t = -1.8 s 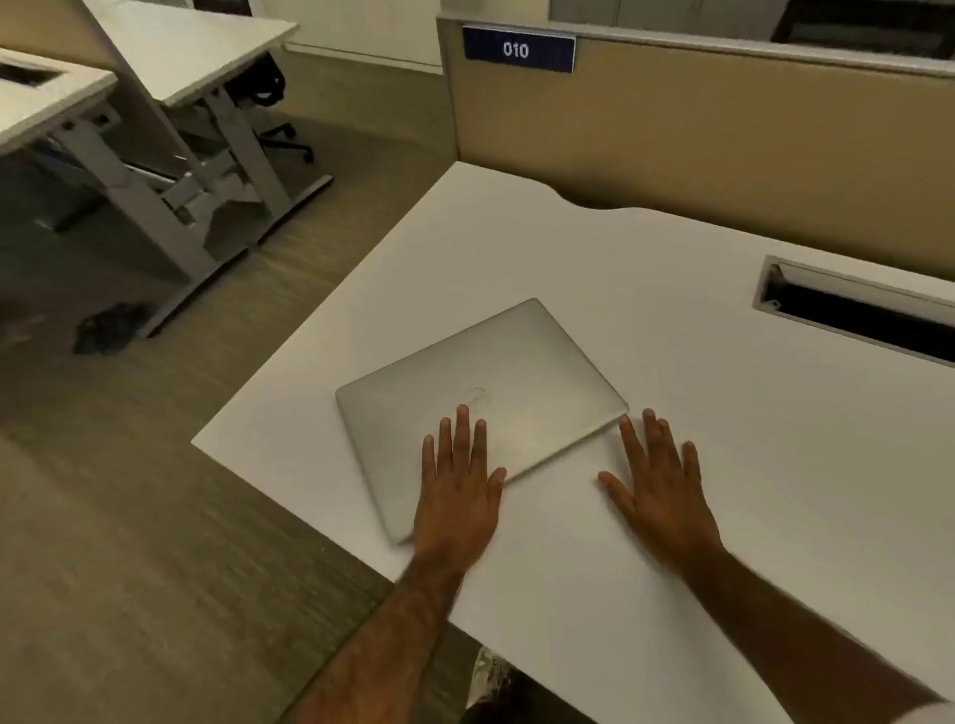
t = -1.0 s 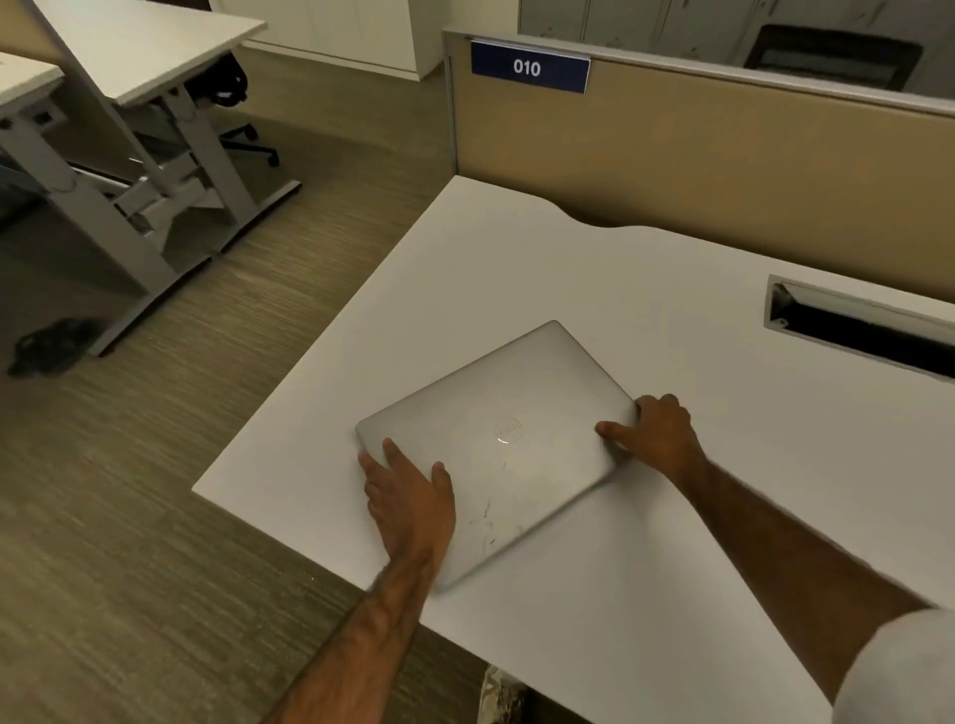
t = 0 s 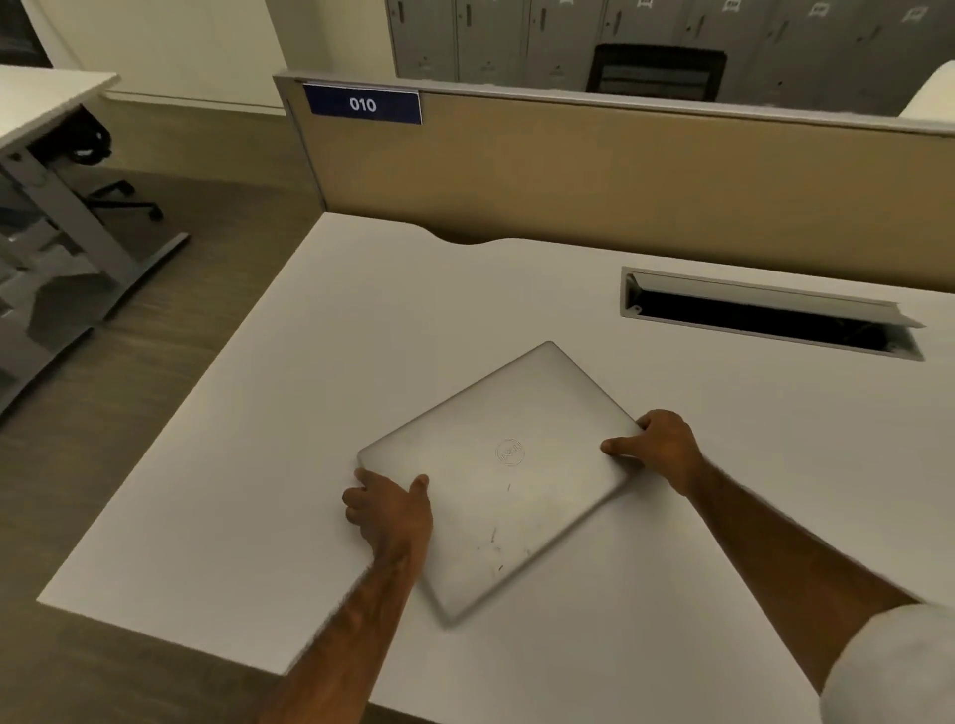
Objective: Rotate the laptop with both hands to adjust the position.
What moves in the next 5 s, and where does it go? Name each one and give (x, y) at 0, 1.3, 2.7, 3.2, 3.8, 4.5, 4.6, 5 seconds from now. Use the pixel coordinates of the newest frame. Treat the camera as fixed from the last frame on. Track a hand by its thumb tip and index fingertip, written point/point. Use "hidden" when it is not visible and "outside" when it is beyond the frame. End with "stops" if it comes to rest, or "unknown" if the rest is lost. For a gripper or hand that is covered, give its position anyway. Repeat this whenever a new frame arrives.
silver Dell laptop: (507, 460) (634, 466) (705, 481) (736, 488) (768, 498) (763, 500) (765, 498) (757, 496)
left hand: (423, 479)/(356, 477) (551, 456)/(491, 426) (608, 484)/(590, 478) (641, 504)/(623, 499) (692, 548)/(672, 539) (679, 411)/(644, 370) (680, 409)/(645, 370) (664, 417)/(630, 386)
right hand: (599, 448)/(632, 449) (717, 488)/(750, 464) (772, 479)/(779, 496) (792, 471)/(805, 486) (812, 458)/(816, 467) (859, 611)/(860, 607) (864, 606)/(865, 601) (870, 584)/(868, 581)

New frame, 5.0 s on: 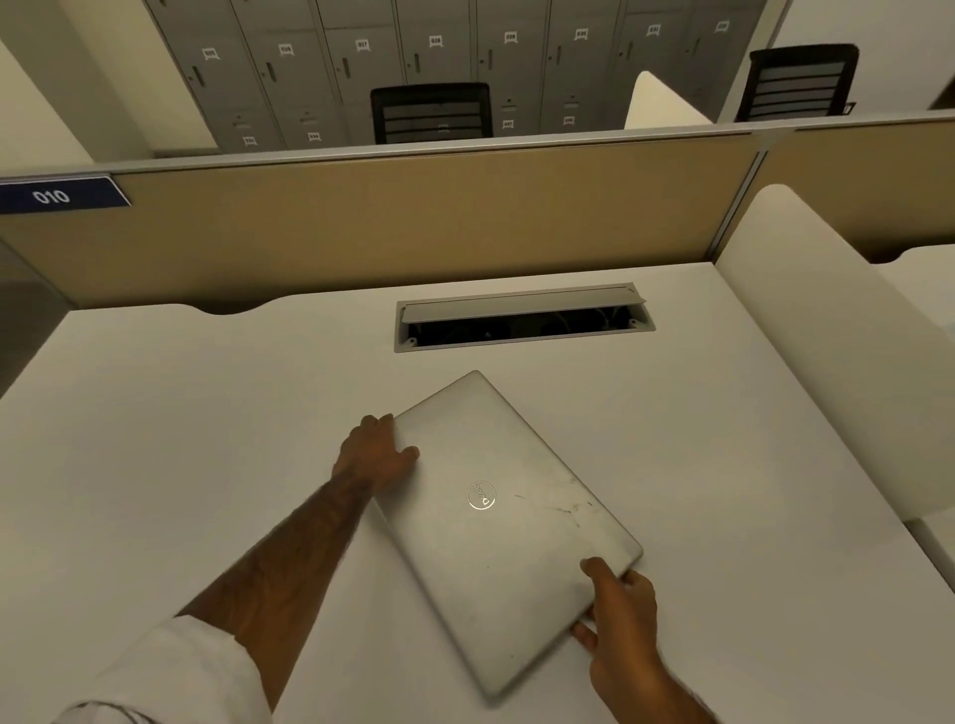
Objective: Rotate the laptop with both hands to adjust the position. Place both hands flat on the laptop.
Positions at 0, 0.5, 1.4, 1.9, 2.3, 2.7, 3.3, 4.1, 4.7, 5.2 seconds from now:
silver Dell laptop: (486, 508) (484, 495) (494, 476) stops
left hand: (415, 449)/(388, 424) (390, 473)/(360, 462) (394, 492)/(361, 497) (401, 480)/(367, 483) (404, 481)/(369, 486) (408, 482)/(371, 488) (404, 465)/(373, 472) (406, 466)/(372, 470) (409, 473)/(372, 477) (441, 479)/(404, 434)
right hand: (582, 563)/(595, 555) (586, 501)/(598, 497) (584, 430)/(597, 444) (585, 428)/(597, 442) (580, 416)/(590, 431) (577, 407)/(587, 420) (591, 432)/(598, 450) (587, 439)/(592, 447) (587, 446)/(594, 445) (542, 459)/(567, 417)

